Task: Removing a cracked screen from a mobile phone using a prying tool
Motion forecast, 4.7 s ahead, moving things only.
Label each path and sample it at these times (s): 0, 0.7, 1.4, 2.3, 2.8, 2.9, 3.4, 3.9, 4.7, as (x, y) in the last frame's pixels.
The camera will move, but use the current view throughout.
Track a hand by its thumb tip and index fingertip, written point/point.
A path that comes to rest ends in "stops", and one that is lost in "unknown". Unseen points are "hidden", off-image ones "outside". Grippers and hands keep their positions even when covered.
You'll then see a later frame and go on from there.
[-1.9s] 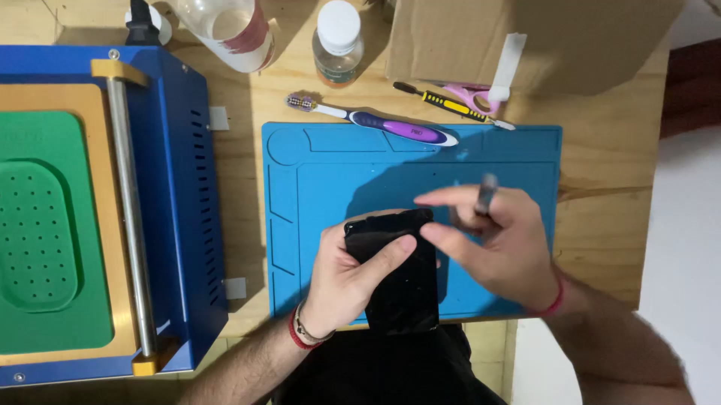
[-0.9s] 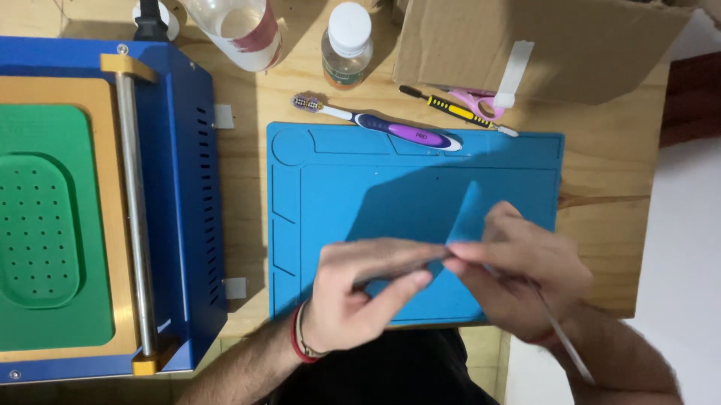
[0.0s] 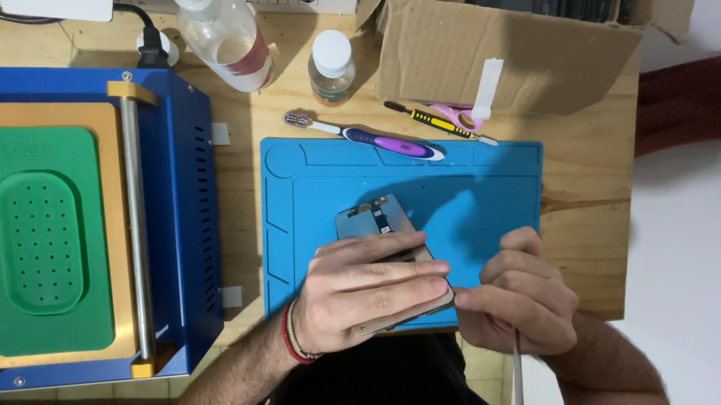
cracked black phone screen: (394, 261) (384, 288) (396, 277) (394, 259) (394, 259) (393, 259) (394, 257) (416, 299) (394, 279)
metal scalpel: (517, 354) (527, 199) (545, 242) (574, 294) (579, 317) (578, 319) (580, 339) (589, 289) (517, 196)
left hand: (432, 302)/(441, 287) (403, 262)/(395, 230) (417, 284)/(391, 259) (397, 331)/(409, 321) (396, 327)/(410, 318) (393, 327)/(408, 319) (396, 323)/(407, 317) (436, 295)/(433, 288) (415, 244)/(390, 241)
right hand: (457, 293)/(463, 288) (495, 213)/(465, 211) (485, 259)/(502, 244) (491, 329)/(499, 306) (491, 342)/(497, 327) (488, 344)/(492, 329) (482, 347)/(484, 343) (510, 301)/(525, 281) (458, 212)/(471, 209)

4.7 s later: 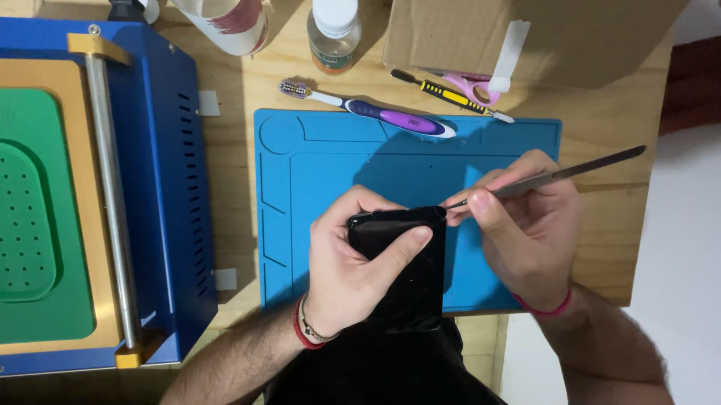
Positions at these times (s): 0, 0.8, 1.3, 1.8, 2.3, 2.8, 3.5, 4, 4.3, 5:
metal scalpel: (543, 179) (542, 185) (540, 184) (575, 191) (549, 196) stops
right hand: (474, 196)/(489, 193) (476, 192)/(488, 193) (473, 192)/(488, 190) (502, 211)/(494, 200) (469, 201)/(493, 204) (477, 196)/(491, 203) (470, 198)/(489, 202) stops

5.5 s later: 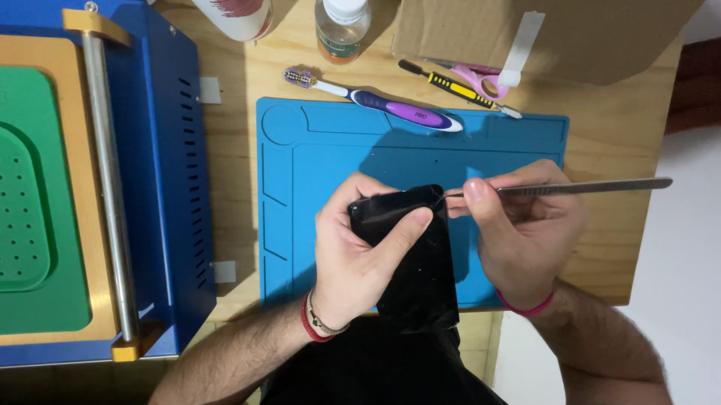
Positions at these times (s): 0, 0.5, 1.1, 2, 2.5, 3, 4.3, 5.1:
cracked black phone screen: (408, 259) (408, 259) (408, 258) (408, 258) (409, 258) (403, 259) (405, 274) (406, 289)
metal scalpel: (557, 189) (556, 188) (555, 187) (556, 191) (558, 191) (556, 185) (576, 198) (582, 194)
left hand: (425, 213)/(394, 213) (425, 214)/(395, 214) (425, 212)/(394, 214) (425, 212)/(394, 212) (426, 213)/(395, 213) (424, 214)/(398, 214) (427, 220)/(396, 216) (432, 232)/(407, 224)
right hand: (474, 180)/(490, 193) (477, 179)/(492, 192) (475, 181)/(492, 192) (472, 181)/(491, 192) (477, 181)/(491, 194) (468, 189)/(488, 196) (481, 193)/(504, 198) (503, 202)/(510, 199)

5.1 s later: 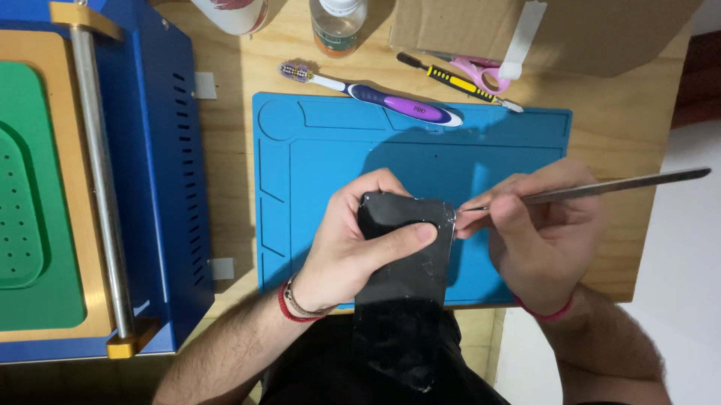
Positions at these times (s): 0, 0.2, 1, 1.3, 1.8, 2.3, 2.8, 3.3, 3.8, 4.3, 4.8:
cracked black phone screen: (403, 288) (404, 288) (406, 264) (378, 231) (427, 191) (470, 251) (459, 238) (373, 186) (386, 197) (384, 216) (377, 200)
metal scalpel: (584, 191) (591, 192) (574, 198) (547, 190) (593, 168) (585, 173) (640, 132) (538, 189) (510, 205) (511, 207) (522, 187)
left hand: (430, 230)/(405, 222) (433, 228)/(403, 222) (445, 233)/(421, 228) (377, 179)/(351, 180) (350, 170)/(333, 180) (343, 197)/(425, 194) (453, 260)/(429, 262) (405, 204)/(394, 200) (424, 221)/(422, 211) (430, 232)/(426, 226) (409, 220)/(380, 222)
right hand: (503, 200)/(510, 196) (508, 202)/(516, 196) (512, 207)/(491, 202) (485, 174)/(452, 154) (490, 164)/(488, 160) (490, 201)/(487, 197) (553, 146)/(531, 133) (518, 182)/(473, 155) (448, 202)/(459, 202) (453, 202)/(460, 207) (470, 188)/(473, 191)

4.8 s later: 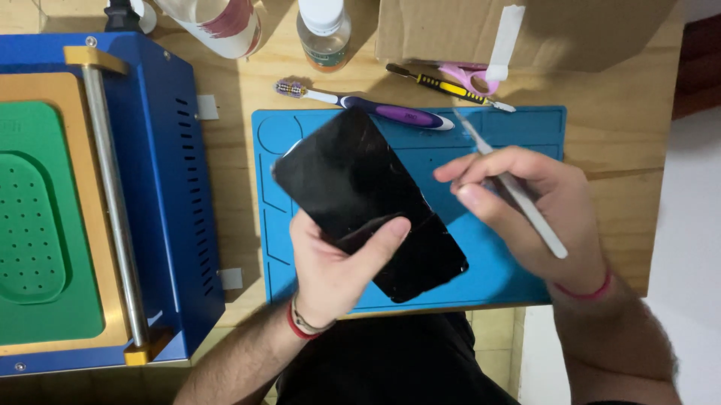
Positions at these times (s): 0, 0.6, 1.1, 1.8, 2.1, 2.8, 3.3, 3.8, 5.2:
cracked black phone screen: (370, 205) (387, 210) (389, 209) (382, 213) (391, 224) (393, 226) (391, 221) (389, 209) (388, 208)
metal scalpel: (510, 185) (508, 201) (509, 192) (552, 202) (596, 213) (592, 233) (588, 235) (581, 187) (576, 182)
left hand: (402, 222)/(374, 226) (416, 234)/(399, 205) (421, 230)/(396, 219) (411, 243)/(391, 204) (419, 259)/(408, 245) (429, 255)/(423, 250) (427, 251)/(422, 249) (414, 237)/(389, 200) (413, 234)/(389, 209)
right hand: (459, 188)/(463, 190) (462, 197)/(450, 198) (468, 191)/(468, 194) (539, 175)/(474, 153) (559, 214)/(503, 203) (503, 246)/(528, 227) (495, 240)/(519, 228) (473, 215)/(506, 206) (479, 213)/(499, 202)

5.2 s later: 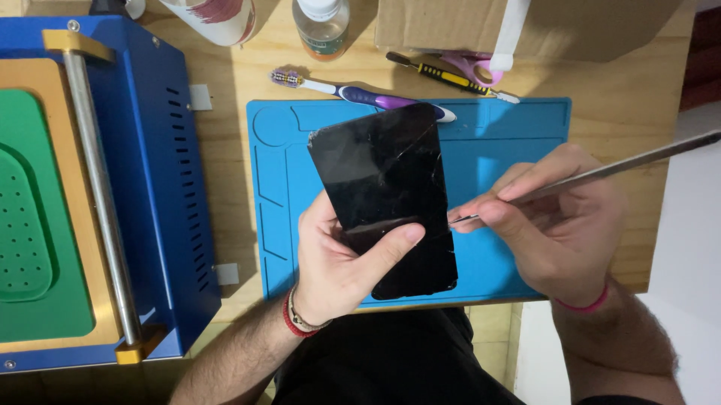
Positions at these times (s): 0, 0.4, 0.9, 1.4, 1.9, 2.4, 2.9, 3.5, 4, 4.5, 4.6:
cracked black phone screen: (389, 202) (394, 206) (400, 210) (372, 212) (378, 295) (399, 276) (387, 208) (427, 229) (452, 247) (431, 223) (384, 188)
metal scalpel: (586, 178) (569, 170) (550, 162) (557, 152) (636, 282) (524, 283) (649, 179) (580, 193) (587, 202) (572, 117) (535, 125)
left hand: (414, 230)/(389, 205) (418, 232)/(388, 211) (421, 239)/(394, 214) (413, 237)/(390, 219) (385, 268)/(388, 263) (423, 259)/(407, 256) (416, 240)/(397, 213) (442, 252)/(428, 229) (445, 275)/(445, 249) (403, 254)/(412, 188) (443, 262)/(418, 282)
right hand: (483, 209)/(504, 198) (475, 211)/(502, 204) (477, 213)/(495, 201) (495, 204)/(504, 192) (499, 271)/(492, 229) (479, 232)/(469, 229) (590, 159)/(573, 194) (487, 197)/(489, 199) (483, 209)/(474, 199) (517, 143)/(509, 143) (492, 166)/(490, 149)

